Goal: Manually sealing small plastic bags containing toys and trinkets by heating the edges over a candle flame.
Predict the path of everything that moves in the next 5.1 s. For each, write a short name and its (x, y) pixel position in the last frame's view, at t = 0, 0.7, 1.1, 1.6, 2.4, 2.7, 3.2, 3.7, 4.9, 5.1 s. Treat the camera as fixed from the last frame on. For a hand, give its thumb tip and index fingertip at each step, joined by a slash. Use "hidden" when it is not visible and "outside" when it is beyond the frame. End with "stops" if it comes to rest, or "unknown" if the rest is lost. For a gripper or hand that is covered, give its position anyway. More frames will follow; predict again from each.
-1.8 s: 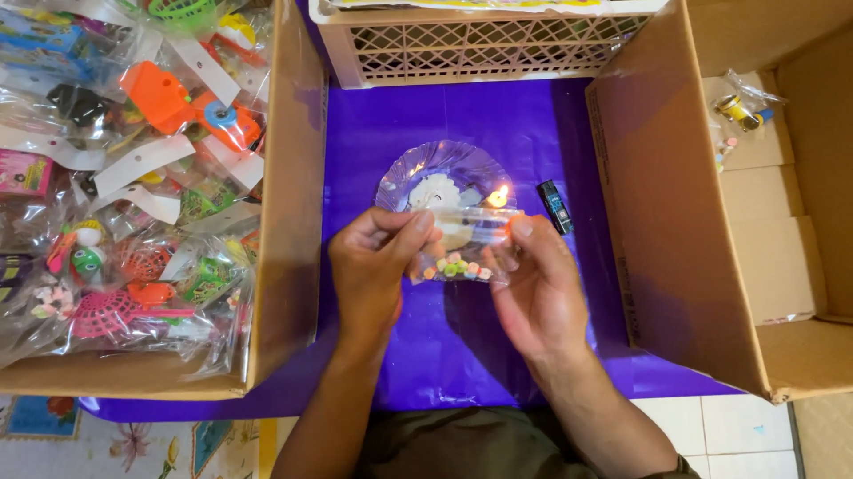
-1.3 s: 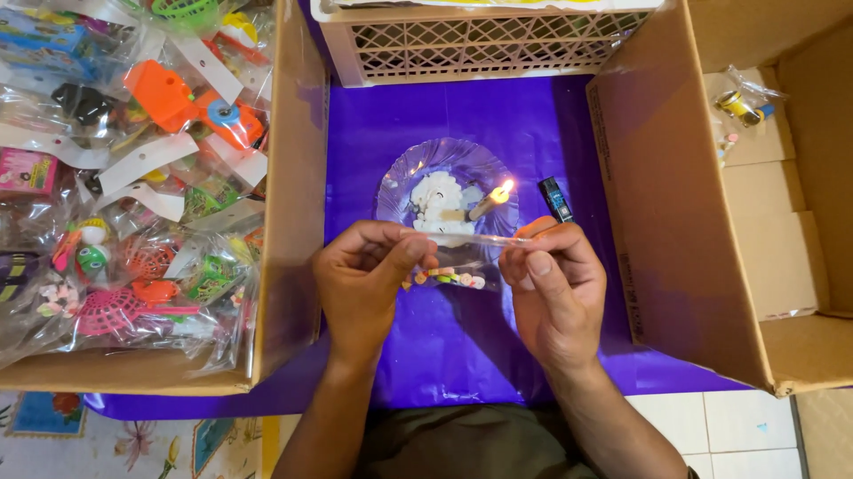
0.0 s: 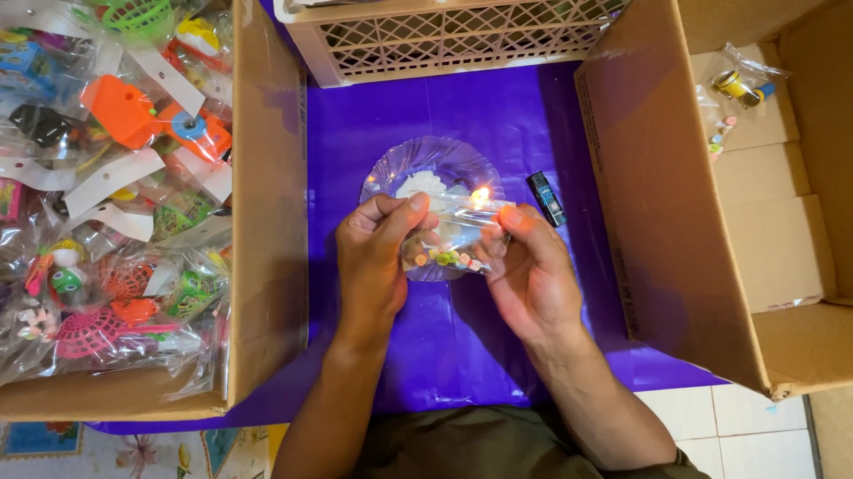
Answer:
small clear plastic bag of colorful beads: (456, 237) (497, 241) (495, 237) (481, 232) (489, 238) (454, 236) (426, 236) (462, 235) (528, 250) (516, 254)
left hand: (422, 199)/(414, 215) (470, 201)/(458, 215) (468, 196)/(456, 213) (454, 195)/(444, 207) (463, 199)/(453, 211) (422, 199)/(417, 208) (388, 200)/(383, 208) (427, 199)/(422, 208) (498, 208)/(485, 226) (493, 215)/(480, 230)
right hand: (505, 214)/(507, 232) (550, 223)/(557, 241) (546, 220)/(558, 238) (534, 212)/(541, 228) (542, 220)/(549, 236) (506, 217)/(512, 235) (477, 216)/(479, 226) (509, 218)/(512, 229) (581, 238)/(579, 246) (572, 244)/(568, 255)

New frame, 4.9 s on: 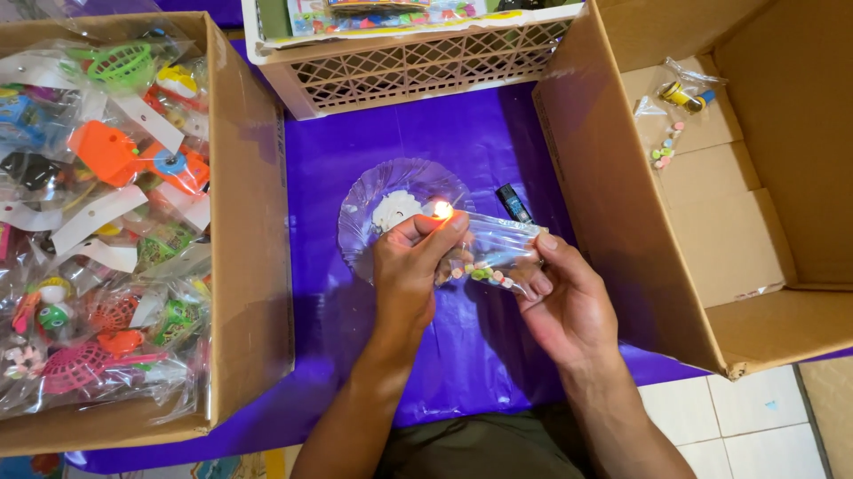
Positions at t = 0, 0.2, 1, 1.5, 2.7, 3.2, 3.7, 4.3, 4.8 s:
small clear plastic bag of colorful beads: (493, 254) (483, 258) (424, 326) (427, 340) (430, 343) (433, 333) (448, 339) (425, 350) (439, 332)
left hand: (463, 217)/(452, 235) (457, 224)/(447, 239) (445, 336)/(435, 293) (425, 344)/(416, 324) (432, 344)/(424, 335) (420, 328)/(408, 323) (420, 337)/(421, 324) (429, 377)/(434, 325) (403, 337)/(366, 281)
right hand: (541, 239)/(540, 247) (534, 246)/(531, 256) (463, 306)/(466, 302) (455, 321)/(459, 319) (445, 336)/(446, 327) (464, 326)/(474, 326) (479, 331)/(486, 323) (434, 412)/(444, 314) (473, 309)/(463, 297)

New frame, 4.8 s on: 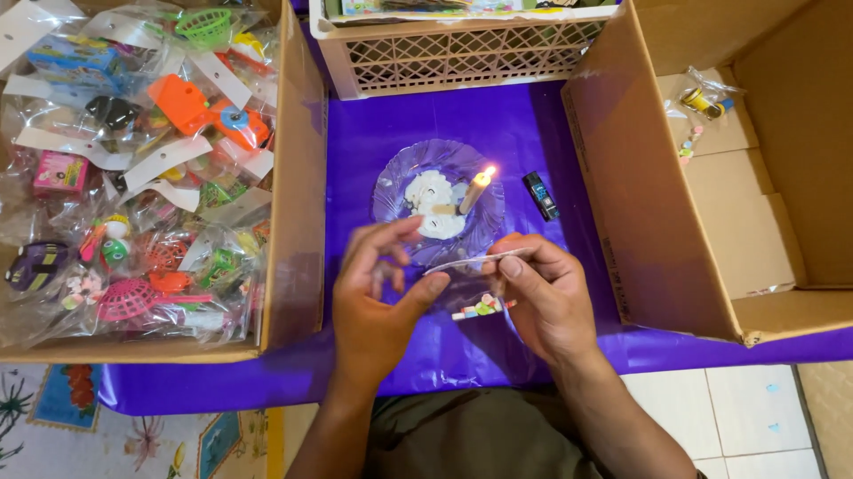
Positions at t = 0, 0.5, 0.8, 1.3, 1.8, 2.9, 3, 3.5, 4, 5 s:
small clear plastic bag of colorful beads: (473, 285) (468, 276) (469, 268) (448, 251) (431, 223) (431, 217) (432, 217) (437, 215) (443, 214) (465, 213)
left hand: (449, 272)/(418, 221) (435, 258)/(436, 250) (443, 261)/(441, 250) (413, 230)/(416, 241) (398, 206)/(398, 220) (395, 195)/(397, 214) (395, 195)/(397, 213) (397, 191)/(402, 208) (406, 193)/(411, 204) (430, 189)/(431, 200)
right hand: (507, 264)/(498, 254) (509, 252)/(505, 251) (514, 238)/(510, 242) (490, 225)/(486, 228) (470, 203)/(473, 210) (477, 199)/(475, 205) (478, 198)/(475, 202) (480, 196)/(477, 203) (487, 195)/(483, 200) (510, 197)/(505, 202)

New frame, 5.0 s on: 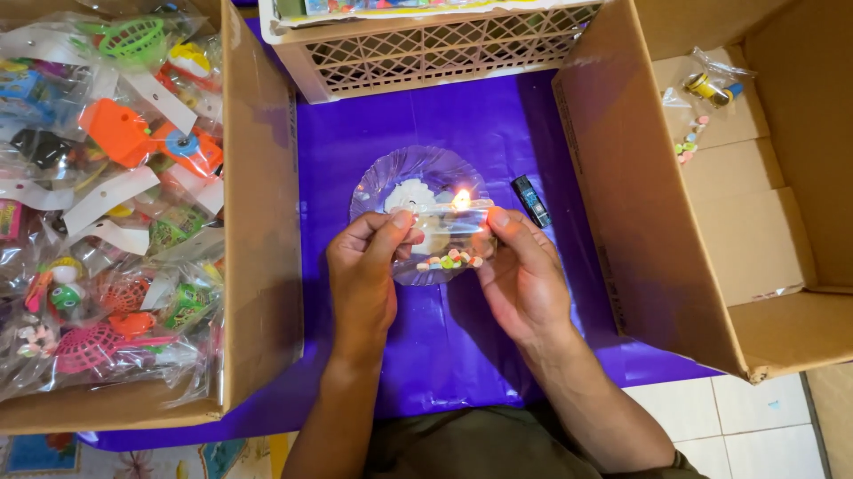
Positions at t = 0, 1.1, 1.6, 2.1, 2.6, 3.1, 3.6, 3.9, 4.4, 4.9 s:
small clear plastic bag of colorful beads: (446, 239) (490, 234) (511, 239) (515, 241) (469, 266) (449, 296) (444, 317) (445, 318) (457, 310) (463, 317)
left hand: (406, 216)/(408, 226) (449, 208)/(452, 224) (473, 212)/(474, 228) (476, 215)/(479, 233) (444, 256)/(441, 257) (428, 292)/(423, 280) (452, 320)/(447, 290) (434, 306)/(431, 291) (451, 307)/(449, 296) (444, 315)/(431, 306)
right hand: (496, 219)/(489, 226) (539, 214)/(534, 227) (561, 223)/(554, 234) (565, 225)/(563, 238) (531, 252)/(520, 234) (491, 279)/(490, 281) (472, 303)/(472, 300) (470, 320)/(473, 303) (472, 306)/(480, 303) (486, 313)/(493, 308)

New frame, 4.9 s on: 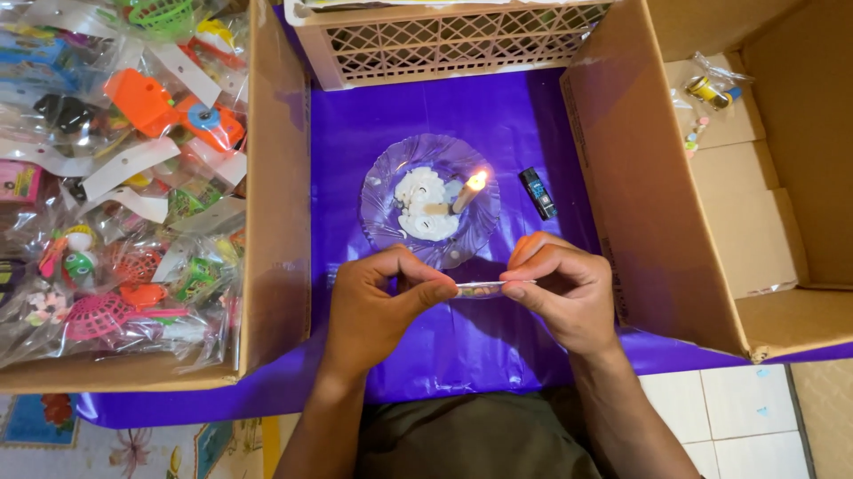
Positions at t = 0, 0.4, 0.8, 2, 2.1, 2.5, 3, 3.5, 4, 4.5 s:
small clear plastic bag of colorful beads: (477, 290) (470, 281) (476, 290) (479, 253) (482, 255) (485, 239) (501, 234) (510, 230) (502, 227) (479, 217)
left hand: (460, 286)/(446, 279) (403, 265)/(411, 250) (465, 288)/(464, 272) (439, 231)/(444, 229) (445, 230)/(449, 228) (457, 210)/(457, 211) (478, 197)/(477, 206) (488, 194)/(488, 207) (473, 192)/(477, 201) (447, 180)/(454, 190)
right hand: (500, 286)/(506, 283) (528, 259)/(516, 276) (531, 260)/(517, 277) (544, 250)/(523, 244) (535, 247)/(525, 244) (538, 229)/(532, 241) (552, 228)/(544, 243) (568, 226)/(559, 242) (557, 223)/(550, 237) (533, 209)/(526, 221)

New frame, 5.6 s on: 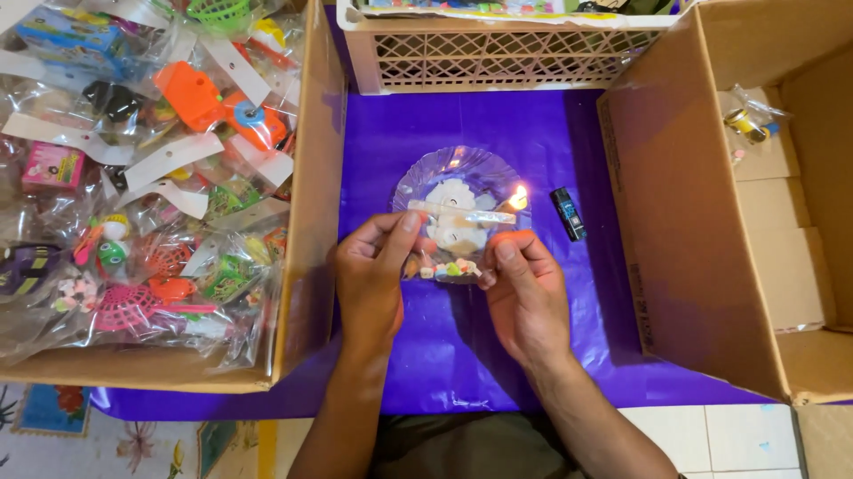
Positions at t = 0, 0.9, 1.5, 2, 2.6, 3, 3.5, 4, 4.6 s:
small clear plastic bag of colorful beads: (457, 243) (461, 240) (483, 238) (507, 237) (546, 241) (566, 245) (566, 246) (525, 256) (479, 284)
left hand: (417, 215)/(420, 216) (416, 212)/(421, 214) (436, 211)/(442, 210) (465, 209)/(470, 209) (508, 219)/(507, 215) (528, 217)/(530, 223) (531, 217)/(532, 223) (485, 229)/(488, 229) (476, 285)/(460, 236)
right hand: (502, 242)/(498, 252) (511, 235)/(507, 247) (533, 235)/(530, 248) (557, 238)/(552, 251) (596, 240)/(592, 255) (615, 245)/(609, 258) (617, 249)/(610, 262) (580, 256)/(564, 264) (509, 275)/(505, 273)

